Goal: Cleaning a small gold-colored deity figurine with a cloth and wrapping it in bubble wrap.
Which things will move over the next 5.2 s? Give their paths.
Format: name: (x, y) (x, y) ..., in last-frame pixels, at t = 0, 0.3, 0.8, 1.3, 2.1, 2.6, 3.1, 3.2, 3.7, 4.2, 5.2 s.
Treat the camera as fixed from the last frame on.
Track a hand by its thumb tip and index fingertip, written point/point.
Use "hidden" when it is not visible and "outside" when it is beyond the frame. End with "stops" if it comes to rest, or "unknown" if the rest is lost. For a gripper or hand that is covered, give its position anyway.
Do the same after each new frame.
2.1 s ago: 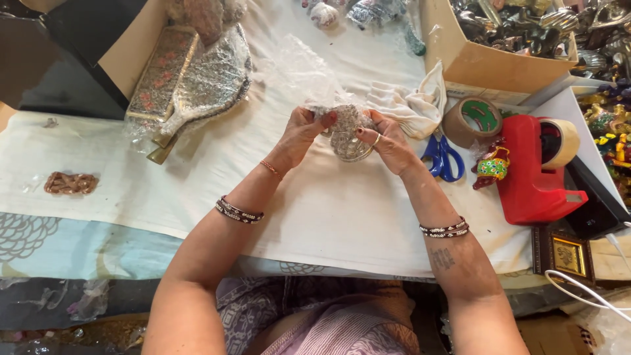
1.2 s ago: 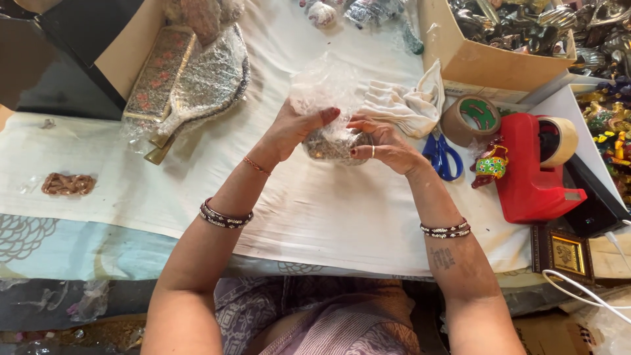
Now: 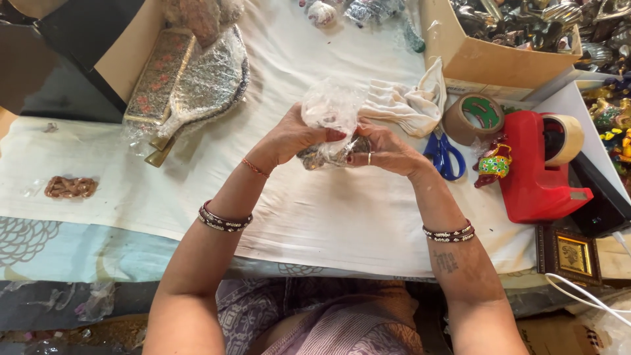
gold deity figurine in bubble wrap: (330, 140) (327, 144) (329, 146) (349, 129) (348, 124) (348, 114) (347, 121) (348, 120) (352, 119) (352, 125) (344, 128)
left hand: (342, 136)/(345, 109) (340, 148)/(341, 111) (343, 133)/(335, 95) (347, 149)/(351, 103) (349, 131)/(343, 116) (357, 146)/(345, 107) (346, 150)/(335, 108) (343, 151)/(332, 110) (324, 126)/(334, 95) (338, 139)/(343, 111) (341, 128)/(341, 104)
right hand: (347, 165)/(339, 143) (345, 169)/(354, 90) (342, 163)/(334, 133) (366, 137)/(362, 97) (366, 138)/(357, 114) (353, 135)/(354, 107) (347, 142)/(357, 111) (346, 146)/(357, 115) (350, 139)/(362, 107) (359, 127)/(360, 107) (354, 139)/(353, 111)

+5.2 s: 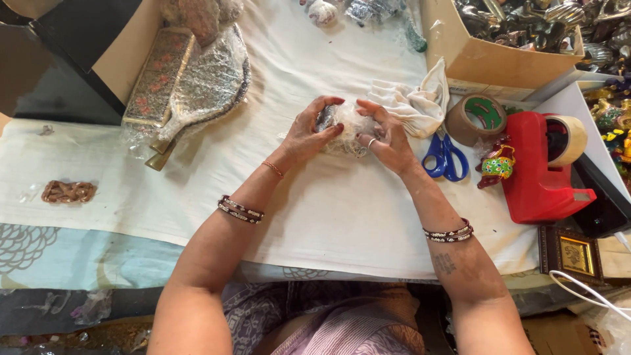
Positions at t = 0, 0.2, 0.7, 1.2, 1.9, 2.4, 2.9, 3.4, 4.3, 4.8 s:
gold deity figurine in bubble wrap: (347, 127) (348, 129) (348, 133) (356, 129) (344, 132) (333, 132) (332, 134) (334, 136) (340, 137) (340, 135)
left hand: (344, 127)/(344, 102) (347, 127)/(342, 105) (345, 124)/(345, 112) (340, 121)/(343, 108) (336, 104)/(351, 103) (303, 148)/(301, 138) (326, 118)/(327, 91) (304, 155)/(296, 144) (331, 143)/(322, 145) (334, 127)/(326, 132)
right hand: (358, 138)/(356, 109) (359, 136)/(355, 110) (357, 132)/(352, 118) (360, 132)/(360, 111) (348, 139)/(349, 112) (347, 138)/(347, 114) (349, 141)/(346, 120) stops

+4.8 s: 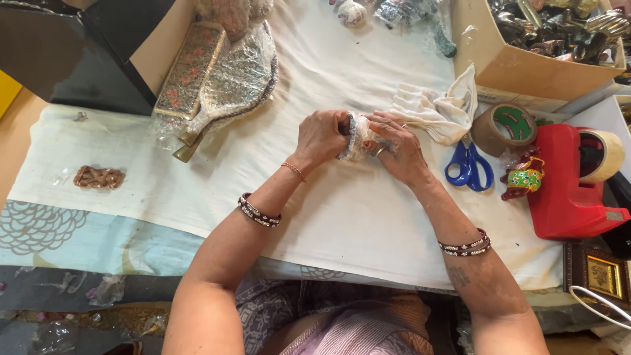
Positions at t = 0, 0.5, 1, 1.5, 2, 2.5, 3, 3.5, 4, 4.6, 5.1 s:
gold deity figurine in bubble wrap: (359, 136) (351, 137) (360, 135) (356, 135) (364, 136) (358, 135) (358, 127) (348, 101) (316, 89) (314, 80) (311, 71)
left hand: (353, 127)/(344, 132) (355, 122)/(357, 106) (358, 121)/(362, 114) (358, 117)/(357, 114) (355, 122)/(355, 121) (358, 115)/(359, 109) (358, 142)/(359, 115) (339, 119)/(325, 89) (307, 93)/(298, 76) (309, 80)/(298, 72) (311, 80)/(307, 56)
right hand: (368, 148)/(366, 125) (367, 146)/(365, 123) (366, 144)/(363, 120) (365, 143)/(363, 118) (376, 133)/(389, 106) (370, 131)/(370, 124) (376, 130)/(370, 119) (387, 119)/(390, 104) (369, 137)/(372, 131) (348, 119)/(355, 102) (328, 96)/(328, 81)

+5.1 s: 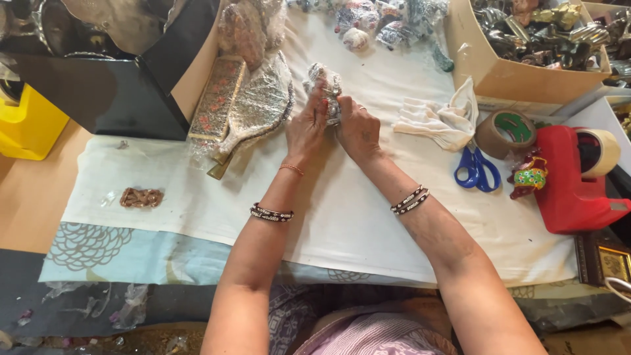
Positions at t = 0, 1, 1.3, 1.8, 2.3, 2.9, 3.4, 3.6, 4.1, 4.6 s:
gold deity figurine in bubble wrap: (325, 94) (316, 86) (325, 49) (302, 17) (302, 24) (312, 10) (330, 7) (325, 7) (334, 11) (331, 7)
left hand: (327, 102)/(322, 81) (321, 100)/(311, 81) (329, 67)/(322, 46) (302, 42)/(291, 12) (291, 47)/(283, 26) (319, 37)/(288, 16) (332, 42)/(308, 7) (330, 39)/(306, 16) (335, 42)/(320, 15) (327, 38)/(316, 11)
right hand: (342, 115)/(341, 102) (369, 142)/(370, 134) (369, 146)/(369, 138) (367, 154)/(366, 146) (367, 154)/(366, 146) (363, 149)/(363, 141) stops

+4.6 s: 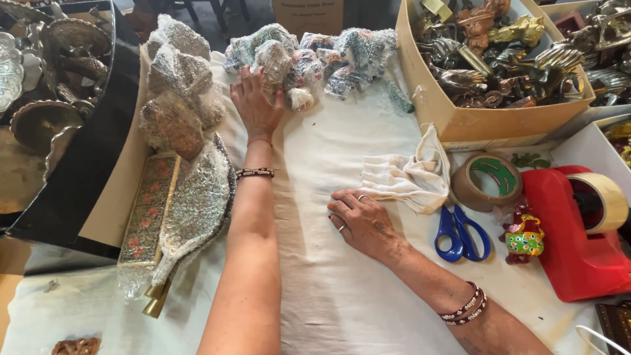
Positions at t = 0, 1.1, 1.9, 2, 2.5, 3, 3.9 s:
small round bubble-wrapped ornament: (301, 99) (320, 77) (326, 74) stops
left hand: (279, 90)/(260, 67) (306, 73)/(310, 80) (353, 125)/(348, 114) (353, 145)/(349, 125) (323, 212)/(321, 185) (317, 208)/(320, 191) (325, 207)/(325, 192)
right hand: (333, 216)/(332, 206) (334, 215)/(334, 207) (337, 217)/(330, 203) (332, 215)/(328, 204) (335, 211)/(335, 204) (348, 270)/(339, 248) (514, 63)/(558, 31)

